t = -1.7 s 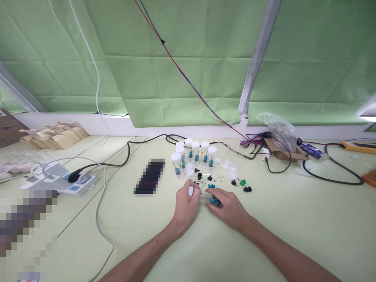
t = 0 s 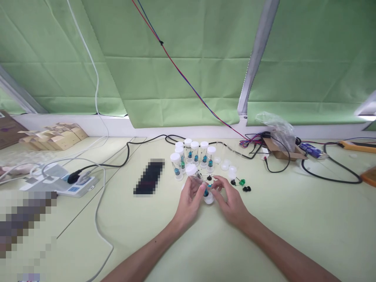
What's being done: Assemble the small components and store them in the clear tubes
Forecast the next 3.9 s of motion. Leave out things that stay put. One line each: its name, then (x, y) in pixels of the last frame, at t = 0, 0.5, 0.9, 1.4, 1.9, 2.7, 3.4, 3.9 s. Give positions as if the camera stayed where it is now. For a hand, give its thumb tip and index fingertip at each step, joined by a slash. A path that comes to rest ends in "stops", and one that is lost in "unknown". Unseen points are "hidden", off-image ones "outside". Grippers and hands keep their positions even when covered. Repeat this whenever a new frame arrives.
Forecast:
clear tube with white cap and blue part inside: (200, 183) (213, 191) (217, 196) (217, 198) stops
left hand: (205, 185)/(205, 183) (214, 194)/(212, 188) (217, 202)/(216, 192) (217, 204)/(218, 194) (217, 205)/(218, 196) stops
right hand: (215, 190)/(213, 178) (224, 183)/(222, 173) (220, 184)/(219, 187) (223, 184)/(225, 193) (225, 185)/(226, 194) (225, 186)/(226, 195) (224, 186)/(226, 195) (219, 189)/(219, 191)

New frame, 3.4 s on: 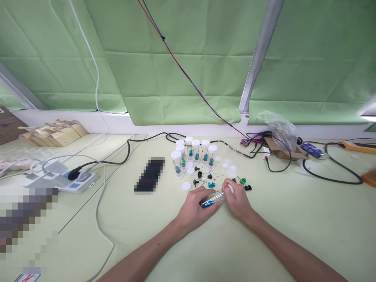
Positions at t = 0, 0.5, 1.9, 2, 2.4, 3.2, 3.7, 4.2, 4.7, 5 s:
clear tube with white cap and blue part inside: (216, 198) (217, 199) (217, 200) (217, 200) (218, 199) (208, 181) (206, 180) stops
left hand: (218, 203)/(219, 194) (220, 203)/(221, 194) (220, 205)/(220, 197) (220, 205)/(220, 197) (219, 204)/(220, 195) (209, 186)/(209, 183) (210, 187)/(206, 180) (210, 190)/(205, 177) (193, 179)/(195, 175) (192, 183)/(195, 181)
right hand: (225, 184)/(226, 194) (219, 188)/(220, 189) (224, 187)/(226, 196) (224, 187)/(227, 196) (223, 186)/(225, 194) (231, 177)/(224, 181) (227, 179)/(225, 174) (227, 182)/(222, 176) stops

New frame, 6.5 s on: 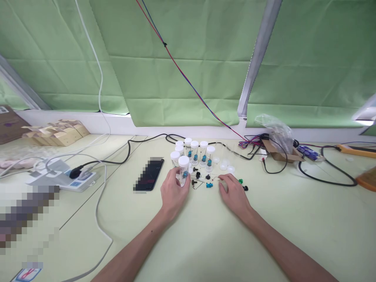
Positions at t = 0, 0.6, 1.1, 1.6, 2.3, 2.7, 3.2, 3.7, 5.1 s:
loose white cap: (185, 184) (185, 184) (185, 184) (185, 184) (185, 184) (185, 184) (189, 188) (193, 191) hidden
open clear tube with white base: (231, 165) (231, 165) (231, 165) (231, 165) (231, 165) (231, 165) (231, 165) (231, 165) (210, 186)
left hand: (188, 175)/(183, 172) (185, 175)/(181, 173) (186, 176)/(182, 174) (186, 175)/(181, 176) (186, 175)/(179, 175) (187, 177)/(179, 188) (198, 186)/(193, 194) (212, 203)/(202, 210) (209, 199)/(209, 185)
right hand: (222, 183)/(218, 178) (223, 183)/(218, 179) (222, 183)/(218, 179) (222, 184)/(218, 179) (223, 184)/(218, 180) (222, 184)/(218, 179) (223, 180)/(220, 177) (235, 165)/(245, 152) (210, 191)/(212, 180)

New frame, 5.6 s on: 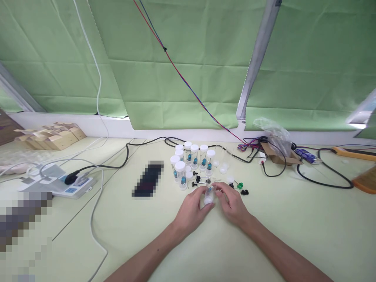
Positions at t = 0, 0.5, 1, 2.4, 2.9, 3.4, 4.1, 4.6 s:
open clear tube with white base: (209, 193) (209, 192) (209, 192) (205, 184) stops
small blue component: (209, 190) (209, 190) (209, 190) (212, 188) (213, 187) (209, 198) (210, 200) (212, 202)
left hand: (211, 203)/(210, 195) (210, 203)/(209, 193) (210, 203)/(209, 193) (203, 194)/(201, 190) (204, 194)/(202, 196) (210, 201)/(211, 200) (212, 203)/(211, 203) (213, 205)/(212, 205)
right hand: (217, 191)/(211, 186) (224, 185)/(220, 179) (223, 186)/(217, 181) (215, 190)/(212, 189) (218, 189)/(214, 188) (216, 198)/(208, 198) (222, 185)/(215, 180) (222, 189)/(215, 180)

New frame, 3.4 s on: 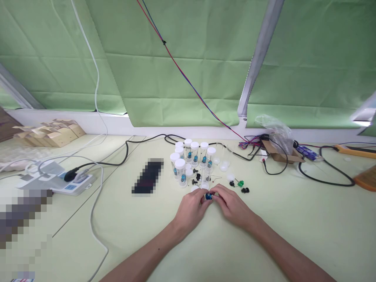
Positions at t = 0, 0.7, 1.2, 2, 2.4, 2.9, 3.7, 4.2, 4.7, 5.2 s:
thin metal pin: hidden (217, 178) (217, 178) (217, 179) (218, 178) (220, 179) (227, 170) (223, 186) (220, 188) (220, 188)
left hand: (210, 199)/(211, 198) (212, 200)/(211, 201) (213, 203)/(212, 203) (213, 204)/(212, 203) (214, 204)/(212, 203) (214, 205)/(213, 204) (214, 202)/(211, 201) (214, 197)/(207, 197) stops
right hand: (216, 195)/(208, 196) (222, 183)/(215, 178) (222, 186)/(215, 178) (225, 184)/(220, 180) (225, 184)/(224, 186) (226, 185)/(227, 187) (235, 177)/(233, 180) (237, 183)/(231, 182) (234, 181)/(228, 179) (233, 181)/(227, 179)

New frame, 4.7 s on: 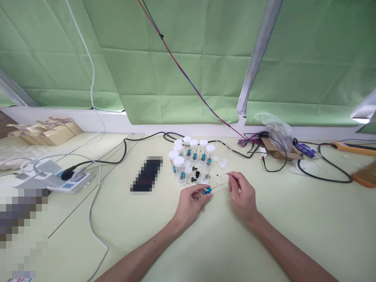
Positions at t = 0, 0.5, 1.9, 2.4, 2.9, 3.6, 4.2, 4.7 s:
small blue component: (207, 190) (208, 191) (213, 197) (214, 200) (216, 201) (209, 192) stops
thin metal pin: (219, 186) (219, 186) (220, 190) (219, 191) (219, 193) (212, 183) (215, 189) (214, 187)
left hand: (213, 193)/(211, 190) (213, 195)/(212, 191) (218, 200)/(217, 197) (221, 202)/(220, 201) (222, 205)/(221, 202) (214, 194)/(214, 193) stops
right hand: (233, 179)/(227, 177) (232, 178)/(226, 177) (228, 181)/(223, 179) (226, 183)/(221, 181) (225, 184)/(218, 182) (221, 183)/(215, 179) (220, 182)/(217, 184) (219, 183)/(218, 186)

